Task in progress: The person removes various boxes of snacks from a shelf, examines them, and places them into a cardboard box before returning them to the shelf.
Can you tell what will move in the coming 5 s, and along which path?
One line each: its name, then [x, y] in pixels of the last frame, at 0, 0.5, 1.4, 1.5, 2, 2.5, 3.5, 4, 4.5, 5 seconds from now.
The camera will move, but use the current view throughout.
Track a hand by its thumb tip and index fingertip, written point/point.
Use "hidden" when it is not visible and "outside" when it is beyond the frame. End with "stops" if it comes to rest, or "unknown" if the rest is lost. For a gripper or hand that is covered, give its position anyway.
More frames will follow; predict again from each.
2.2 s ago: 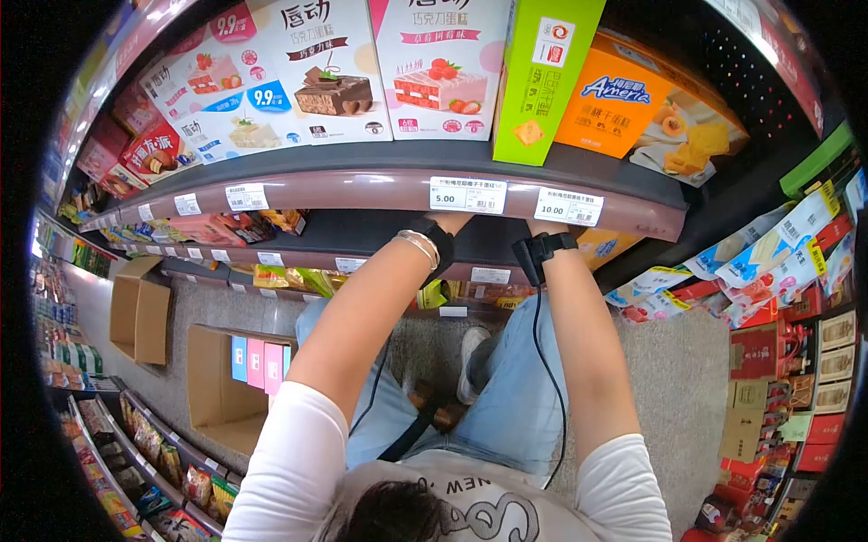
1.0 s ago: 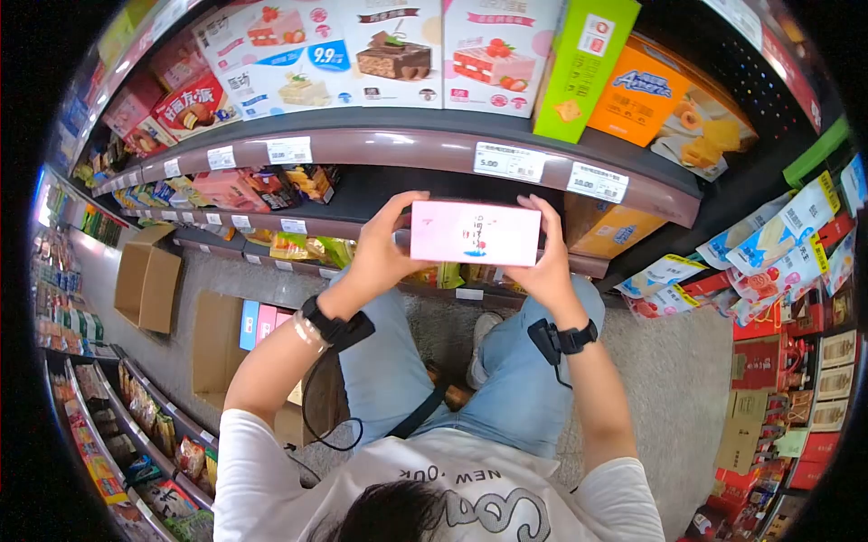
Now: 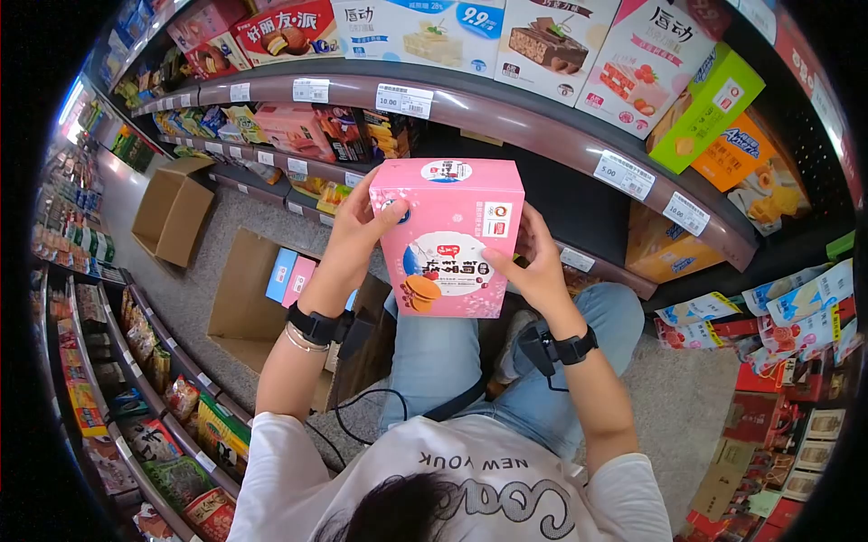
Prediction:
pink snack box: [448, 237] [439, 226] [419, 235] [412, 234] [388, 218] [447, 223] [421, 223] [410, 236] [410, 236] [368, 242]
left hand: [404, 203]/[391, 171] [396, 196]/[380, 166] [407, 220]/[397, 178] [397, 215]/[395, 178] [362, 210]/[349, 179] [420, 278]/[412, 219] [438, 275]/[392, 225] [384, 253]/[391, 249] [379, 258]/[392, 251] [352, 263]/[287, 217]
right hand: [484, 255]/[512, 201] [456, 269]/[515, 197] [444, 282]/[459, 203] [439, 289]/[450, 205] [421, 289]/[437, 208] [453, 249]/[425, 230] [456, 234]/[446, 179] [436, 273]/[444, 231] [427, 284]/[445, 239] [410, 290]/[432, 216]

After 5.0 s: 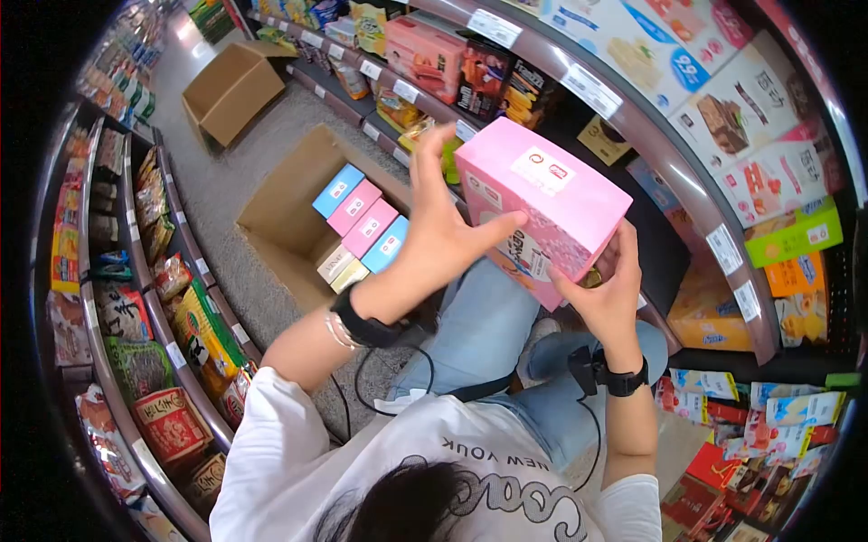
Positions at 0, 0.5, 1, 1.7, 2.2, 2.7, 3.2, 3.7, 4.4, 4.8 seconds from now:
pink snack box: [540, 206] [290, 166] [271, 189] [283, 210] [289, 213] [294, 210] [335, 200] [383, 222] [391, 227] [391, 227]
left hand: [519, 219]/[465, 136] [280, 218]/[273, 125] [267, 224]/[261, 179] [283, 225]/[272, 195] [284, 228]/[277, 197] [295, 226]/[285, 193] [327, 196]/[338, 174] [365, 196]/[364, 189] [368, 184]/[369, 180] [452, 188]/[456, 178]
right hand: [551, 269]/[599, 211] [351, 219]/[359, 127] [309, 221]/[299, 164] [352, 193]/[351, 157] [356, 196]/[355, 163] [362, 202]/[360, 171] [381, 195]/[381, 169] [429, 189]/[430, 169] [449, 185]/[449, 169] [529, 212]/[529, 201]

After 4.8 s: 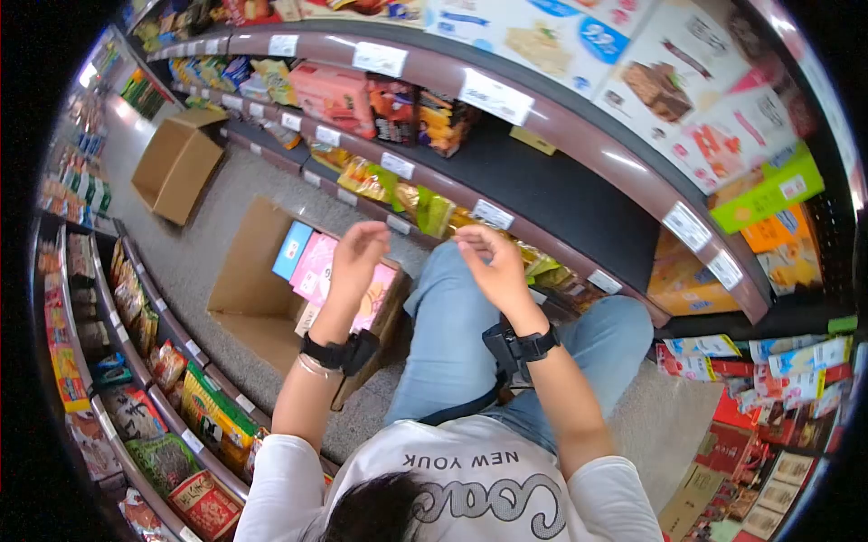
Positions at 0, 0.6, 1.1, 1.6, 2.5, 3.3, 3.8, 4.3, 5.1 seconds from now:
orange Ameria cake box: [689, 282] [689, 282] [693, 296] [679, 287] [651, 259] [626, 241] [608, 230] [609, 221] [620, 250]
left hand: [381, 240]/[383, 227] [596, 301]/[603, 281] [697, 317]/[708, 283] [703, 303]/[708, 269] [682, 267]/[682, 248] [663, 237]/[668, 218] [648, 219]/[647, 199] [657, 234]/[646, 189] [628, 298]/[648, 219]
right hand: [462, 245]/[460, 232] [654, 285]/[669, 268] [719, 305]/[740, 311] [706, 303]/[727, 300] [688, 278]/[700, 267] [693, 241]/[688, 239] [664, 235]/[668, 218] [666, 237]/[670, 219] [650, 300]/[695, 261]

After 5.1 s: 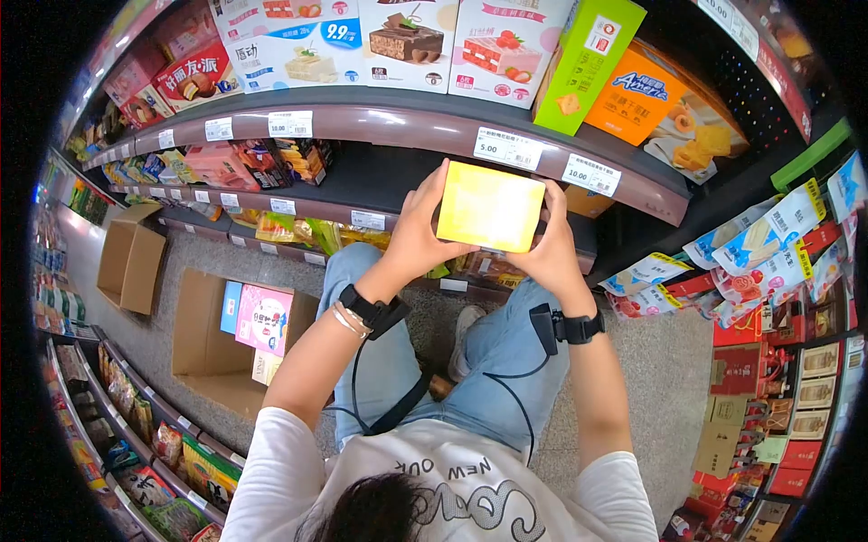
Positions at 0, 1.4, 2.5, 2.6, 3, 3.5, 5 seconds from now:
orange Ameria cake box: [490, 207] [382, 258] [372, 270] [372, 270] [372, 273] [266, 290] [168, 361]
left hand: [474, 247]/[449, 160] [337, 255]/[338, 250] [343, 267]/[312, 250] [343, 269]/[313, 250] [343, 276]/[311, 258] [256, 312]/[228, 295] [175, 371]/[151, 345]
right hand: [500, 240]/[541, 180] [439, 250]/[465, 208] [427, 284]/[444, 259] [427, 285]/[445, 258] [429, 285]/[445, 257] [299, 285]/[306, 195] [181, 361]/[152, 348]

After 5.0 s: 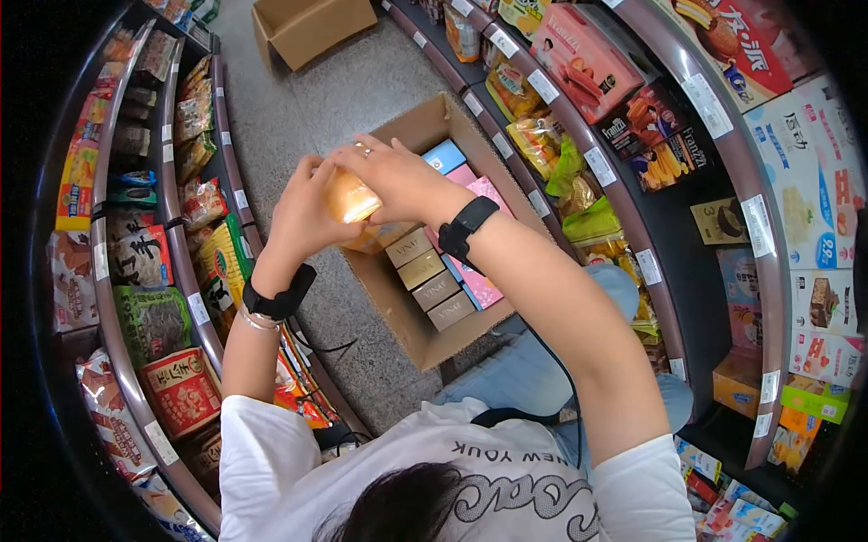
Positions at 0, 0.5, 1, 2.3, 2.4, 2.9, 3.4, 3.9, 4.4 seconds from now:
orange Ameria cake box: [359, 207] [381, 203] [397, 209] [385, 223] stops
orange Ameria cake box: [738, 382] [738, 382] [738, 382] [738, 382] [738, 382] [727, 390] [721, 384] [723, 396] [720, 388]
left hand: [355, 223]/[340, 154] [371, 230]/[362, 179] [392, 233]/[377, 188] [648, 367]/[650, 356] [669, 391]/[670, 381] [709, 410]/[709, 406] [714, 408]/[714, 401] [755, 416]/[761, 403] [745, 411]/[753, 400]
right hand: [371, 213]/[339, 160] [425, 207]/[414, 168] [487, 216]/[484, 179] [692, 343]/[701, 329] [704, 366]/[717, 352] [747, 410]/[755, 412] [746, 406]/[753, 404] [754, 411]/[758, 405] [750, 394]/[756, 390]

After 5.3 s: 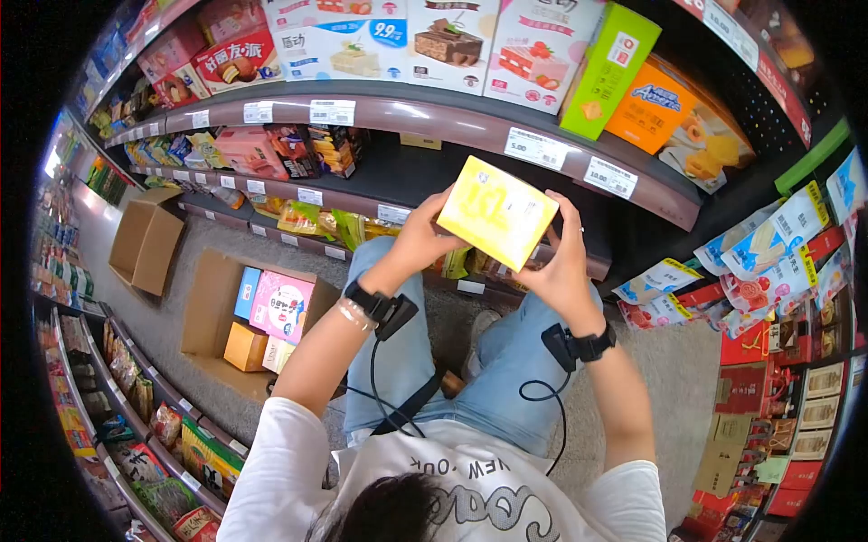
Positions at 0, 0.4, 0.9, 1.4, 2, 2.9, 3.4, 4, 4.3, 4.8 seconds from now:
orange Ameria cake box: [496, 214] [374, 234] [361, 249] [374, 242] [357, 237] [376, 219] [376, 239] [326, 221] [270, 226] [181, 264]
left hand: [472, 241]/[467, 191] [373, 260]/[351, 166] [347, 252]/[341, 219] [360, 265]/[352, 230] [327, 236]/[333, 217] [346, 302]/[323, 234] [350, 296]/[328, 231] [347, 274]/[304, 201] [290, 275]/[237, 206] [209, 310]/[159, 256]
right hand: [510, 260]/[552, 194] [426, 272]/[454, 176] [391, 267]/[422, 198] [395, 291]/[427, 219] [395, 290]/[420, 214] [389, 287]/[397, 244] [438, 240]/[457, 209] [376, 240]/[399, 181] [349, 262]/[354, 190] [241, 299]/[232, 230]

